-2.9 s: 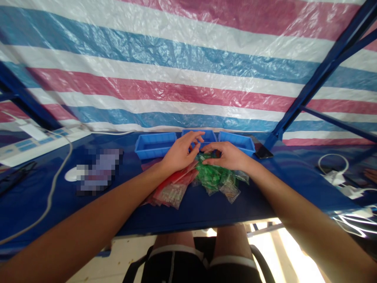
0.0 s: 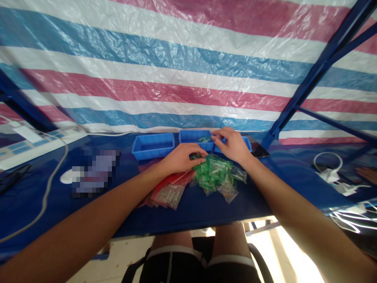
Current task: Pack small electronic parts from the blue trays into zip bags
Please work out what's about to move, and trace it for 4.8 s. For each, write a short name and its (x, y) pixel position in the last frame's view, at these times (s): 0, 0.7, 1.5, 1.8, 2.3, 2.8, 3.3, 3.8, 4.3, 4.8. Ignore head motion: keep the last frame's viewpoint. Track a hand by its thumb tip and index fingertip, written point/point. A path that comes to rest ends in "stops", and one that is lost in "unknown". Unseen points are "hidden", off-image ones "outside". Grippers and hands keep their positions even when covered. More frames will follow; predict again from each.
small zip bag of green parts: (199, 158) (201, 146) (210, 139) (207, 142) (206, 147) (203, 143) (200, 137) (204, 140) (200, 140) (204, 141)
left hand: (207, 161)/(209, 158) (202, 147)/(202, 135) (204, 152)/(205, 134) (205, 153)/(208, 147) (202, 149)/(205, 146) (207, 156)/(206, 136) (199, 144)/(198, 134) (204, 151)/(205, 139) (198, 142)/(198, 131) (204, 151)/(207, 138)
right hand: (213, 138)/(210, 135) (203, 151)/(203, 143) (213, 136)/(213, 135) (209, 142)/(210, 139) (208, 141)/(207, 142) (209, 141)/(208, 135) (207, 145)/(205, 146) (205, 146)/(207, 145) (209, 143)/(209, 136) (210, 140)/(208, 134)

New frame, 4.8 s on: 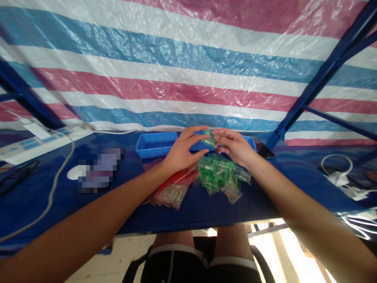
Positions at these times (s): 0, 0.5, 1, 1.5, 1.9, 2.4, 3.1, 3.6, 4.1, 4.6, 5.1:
pink zip bag of parts: hidden hidden hidden hidden hidden (183, 170) (189, 165) (203, 138) (202, 144) (203, 144) (199, 140)
left hand: (208, 150)/(211, 137) (204, 143)/(203, 130) (207, 147)/(208, 146) (207, 148)/(208, 148) (203, 146)/(206, 145) (199, 136)/(206, 147) (199, 136)/(206, 149) (206, 147)/(205, 139) (203, 141)/(204, 141) (203, 141)/(202, 144) (196, 134)/(197, 127)
right hand: (215, 138)/(212, 133) (213, 139)/(213, 141) (216, 135)/(211, 132) (208, 147)/(203, 140) (200, 167)/(195, 161) (196, 171)/(185, 167) (200, 158)/(196, 157) (217, 133)/(218, 132) (209, 142)/(208, 141) (210, 141)/(208, 142) (211, 138)/(209, 133)

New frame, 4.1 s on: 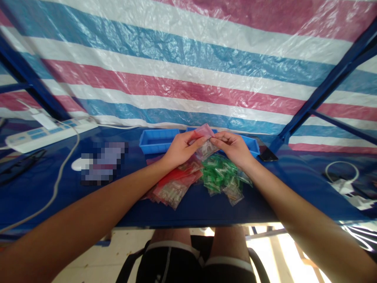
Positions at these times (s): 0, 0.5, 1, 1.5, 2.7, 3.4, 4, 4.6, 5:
pink zip bag of parts: (205, 142) (207, 142) (203, 138) (210, 139) (212, 138) (211, 138) (212, 139) (241, 123) (236, 131)
left hand: (207, 140)/(207, 140) (206, 140)/(205, 143) (200, 132)/(202, 125) (212, 155)/(215, 128) (205, 138)/(202, 119) (206, 139)/(208, 134) (208, 143)/(210, 132) (212, 149)/(215, 146) (212, 148)/(215, 148)
right hand: (212, 141)/(212, 140) (213, 140)/(212, 141) (215, 137)/(212, 132) (212, 142)/(206, 136) (220, 132)/(215, 133) (219, 133)/(216, 134) (214, 141)/(210, 137) (245, 122)/(248, 118) (240, 131)/(240, 128)

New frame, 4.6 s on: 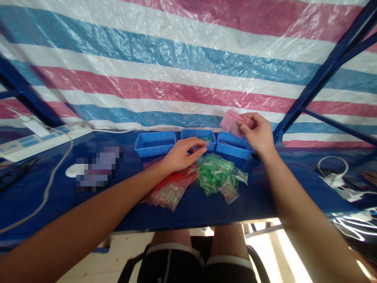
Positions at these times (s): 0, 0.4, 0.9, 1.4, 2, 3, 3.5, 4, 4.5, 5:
pink zip bag of parts: (233, 123) (229, 132) (230, 139) (228, 140) (227, 140) (230, 141) stops
left hand: (207, 150)/(209, 147) (206, 149)/(209, 149) (206, 150)/(208, 151) (206, 150)/(209, 151) (206, 150)/(208, 152) (206, 150)/(208, 152) (202, 146)/(201, 150) stops
right hand: (238, 123)/(241, 118) (234, 131)/(234, 128) (233, 137)/(232, 133) (232, 143)/(230, 135) (228, 143)/(226, 139) (213, 147)/(213, 147) (202, 165)/(202, 156) (199, 171)/(195, 165) (203, 164)/(198, 165) (202, 185)/(198, 167)

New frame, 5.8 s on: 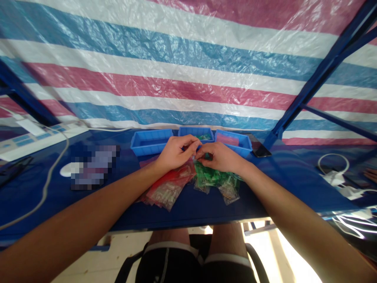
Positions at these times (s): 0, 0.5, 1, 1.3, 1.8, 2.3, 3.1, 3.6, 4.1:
small zip bag of green parts: (203, 160) (206, 143) (203, 146) (206, 145) (204, 140) (197, 138) (209, 141) (200, 134) (206, 133)
left hand: (199, 145)/(200, 148) (202, 147)/(203, 134) (207, 159)/(208, 139) (203, 149)/(205, 145) (204, 152)/(205, 131) (200, 144)/(199, 130) (203, 149)/(204, 138) (197, 140)/(193, 145) (202, 147)/(207, 137)
right hand: (204, 161)/(197, 162) (208, 135)/(211, 133) (204, 141)/(206, 134) (207, 132)/(204, 138) (207, 137)/(206, 133) (205, 139)/(205, 138) (208, 134)/(219, 145) (207, 133)/(205, 140) (208, 132)/(211, 140)

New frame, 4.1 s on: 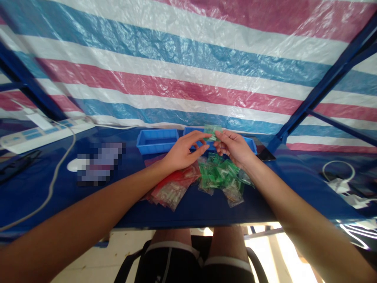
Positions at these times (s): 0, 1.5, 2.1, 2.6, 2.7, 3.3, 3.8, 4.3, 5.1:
clear zip bag of small parts: hidden hidden hidden hidden (203, 164) (205, 152) (211, 145) (207, 144) (203, 155)
left hand: (208, 148)/(213, 138) (205, 150)/(208, 141) (202, 145)/(207, 143) (202, 144)/(208, 144) (202, 144)/(207, 144) (203, 140)/(208, 138) (208, 146)/(210, 137) (204, 140)/(205, 136) (204, 139)/(203, 135)
right hand: (216, 133)/(218, 141) (222, 127)/(219, 133) (201, 178)/(198, 164) (198, 180)/(190, 158) (199, 175)/(191, 158) (203, 152)/(203, 142) (209, 141)/(211, 138) (214, 135)/(215, 134) (206, 146)/(205, 145)

